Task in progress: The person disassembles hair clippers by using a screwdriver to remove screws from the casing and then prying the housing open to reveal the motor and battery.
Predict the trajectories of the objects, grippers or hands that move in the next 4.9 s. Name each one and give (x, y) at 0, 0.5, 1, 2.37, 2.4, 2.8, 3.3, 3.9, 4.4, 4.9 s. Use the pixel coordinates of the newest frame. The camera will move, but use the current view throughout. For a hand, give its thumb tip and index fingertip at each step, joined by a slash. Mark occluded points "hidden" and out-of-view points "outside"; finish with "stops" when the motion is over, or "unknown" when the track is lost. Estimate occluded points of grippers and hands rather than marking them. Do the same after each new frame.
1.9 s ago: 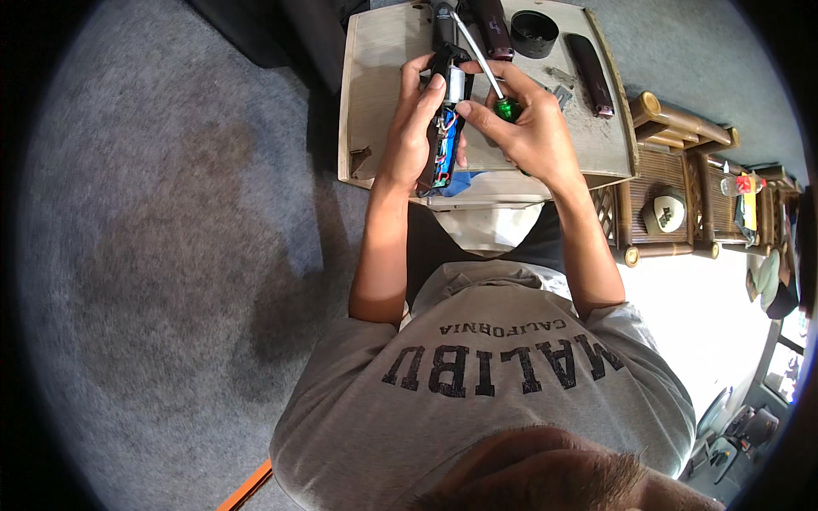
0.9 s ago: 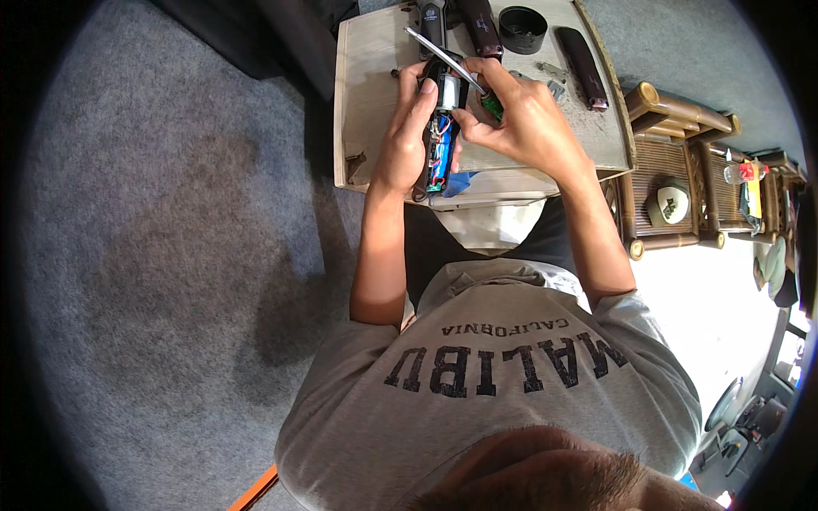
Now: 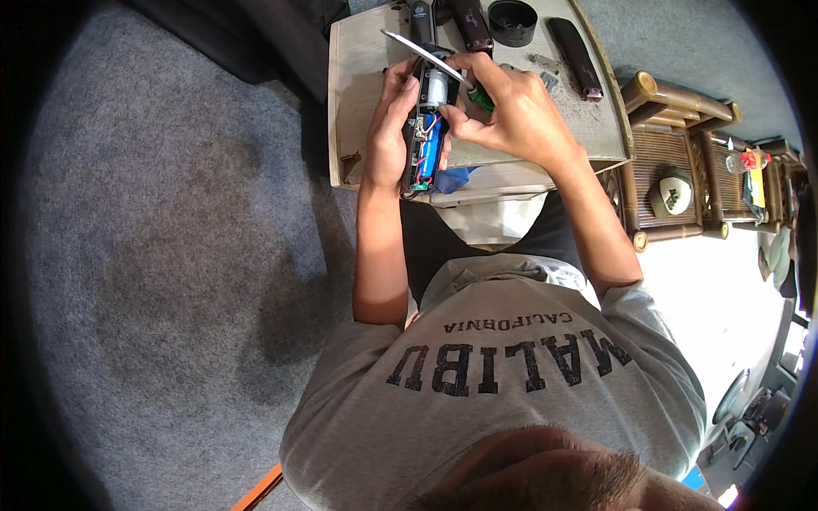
opened black hair clipper with blue battery: (428, 123) (429, 123) (430, 122) (428, 122) (427, 122) (429, 123) (428, 124) (417, 117) (410, 118) (425, 125)
green-handled screwdriver: (473, 89) (476, 86) (474, 87) (468, 78) (468, 78) (459, 73) (468, 80) (512, 90) stops
left hand: (408, 83)/(426, 63) (407, 81)/(427, 65) (420, 80)/(422, 58) (409, 75)/(430, 60) (409, 74)/(430, 59) (410, 74)/(435, 62) (408, 77)/(431, 64) (378, 76)/(413, 56) (411, 88)/(418, 71) (412, 103)/(425, 69)
right hand: (448, 115)/(455, 72) (440, 109)/(452, 71) (439, 110)/(453, 73) (438, 104)/(465, 72) (438, 103)/(465, 71) (437, 100)/(457, 68) (425, 112)/(450, 65) (476, 69)/(490, 89) (480, 75)/(487, 98) (480, 69)/(486, 96)

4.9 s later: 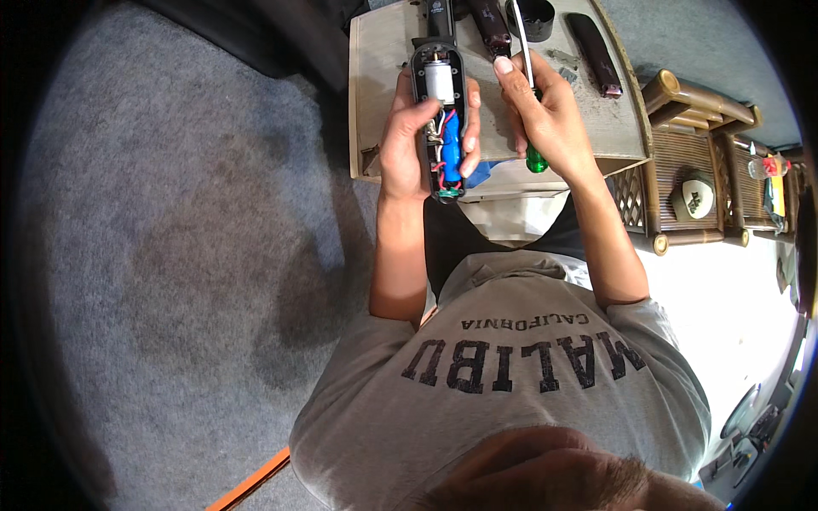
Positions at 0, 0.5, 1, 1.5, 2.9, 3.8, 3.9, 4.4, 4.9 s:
opened black hair clipper with blue battery: (442, 120) (454, 138) (467, 141) (467, 145) (470, 130) (452, 128) (452, 128) (468, 120) (470, 118)
green-handled screwdriver: (532, 84) (533, 88) (533, 88) (522, 99) stops
left hand: (429, 98)/(442, 65) (412, 136)/(430, 52) (430, 140)/(459, 64) (474, 138)/(475, 97) (459, 114)/(473, 105) (426, 106)/(464, 98) (426, 106)/(465, 99) (471, 121)/(455, 90) (477, 127)/(449, 87)
right hand: (497, 65)/(505, 91) (497, 69)/(506, 93) (492, 79)/(496, 83) (480, 114)/(486, 84) (480, 122)/(479, 51) (499, 84)/(477, 60) (500, 82)/(478, 60) (498, 83)/(479, 71) (497, 86)/(478, 74)

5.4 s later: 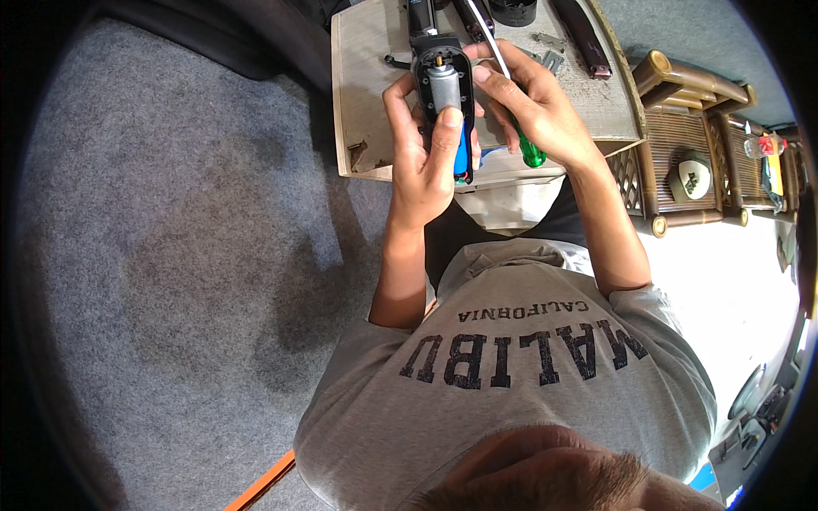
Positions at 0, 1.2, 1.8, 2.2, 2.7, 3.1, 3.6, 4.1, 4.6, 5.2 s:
opened black hair clipper with blue battery: (449, 109) (370, 180) (380, 181) (387, 177) (417, 116) (418, 105) (420, 108) (419, 112) (404, 112) (401, 106)
green-handled screwdriver: (509, 79) (508, 79) (507, 79) (508, 80) (510, 79) (508, 78) (507, 78) (507, 78) (512, 75) (481, 72)
left hand: (455, 109)/(430, 75) (367, 191)/(400, 166) (375, 194)/(415, 169) (380, 184)/(419, 175) (378, 117)/(441, 86) (396, 68)/(424, 69) (406, 66)/(415, 70) (402, 66)/(414, 76) (381, 70)/(413, 88) (330, 76)/(414, 86)
right hand: (479, 72)/(460, 65) (479, 72)/(455, 61) (479, 73)/(455, 62) (477, 74)/(457, 67) (480, 74)/(457, 62) (478, 73)/(459, 65) (476, 77)/(461, 68) (476, 78)/(460, 68) (483, 71)/(464, 59) (448, 85)/(466, 71)

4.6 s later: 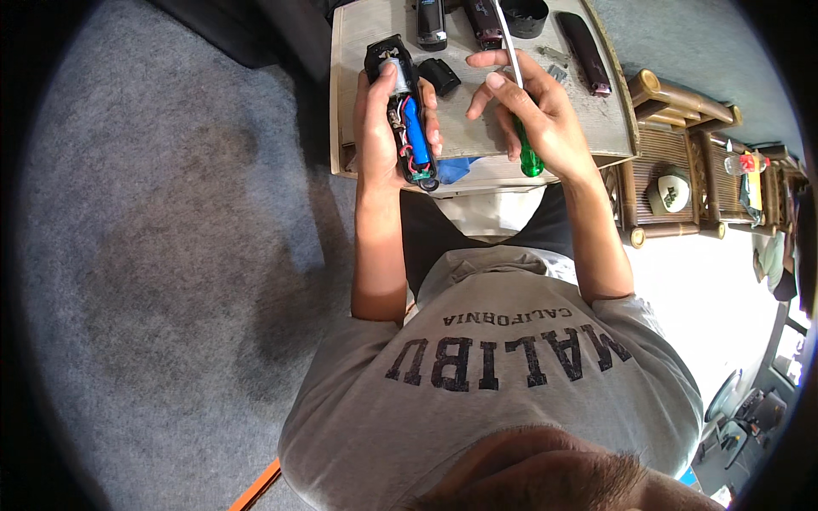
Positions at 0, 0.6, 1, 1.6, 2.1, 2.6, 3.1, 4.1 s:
opened black hair clipper with blue battery: (405, 112) (402, 106) (403, 106) (437, 106) (407, 107) (406, 107) (405, 110) (408, 104)
green-handled screwdriver: (519, 86) (486, 79) (474, 75) (484, 86) (524, 83) (497, 81) (468, 87) (555, 15)
black plastic motor cover: (440, 77) (440, 77) (441, 75) (429, 64) (398, 67) (399, 66) (395, 69) (402, 67)
left hand: (386, 68)/(416, 88) (332, 69)/(418, 87) (334, 71)/(420, 87) (410, 73)/(415, 51) (372, 70)/(404, 72) (367, 68)/(411, 79) (354, 67)/(421, 83) (367, 62)/(426, 88)
right hand: (493, 78)/(471, 64) (452, 89)/(470, 76) (453, 91)/(474, 72) (432, 97)/(460, 80) (493, 65)/(487, 58) (471, 77)/(464, 70) (447, 91)/(450, 83) (522, 5)/(531, 10)

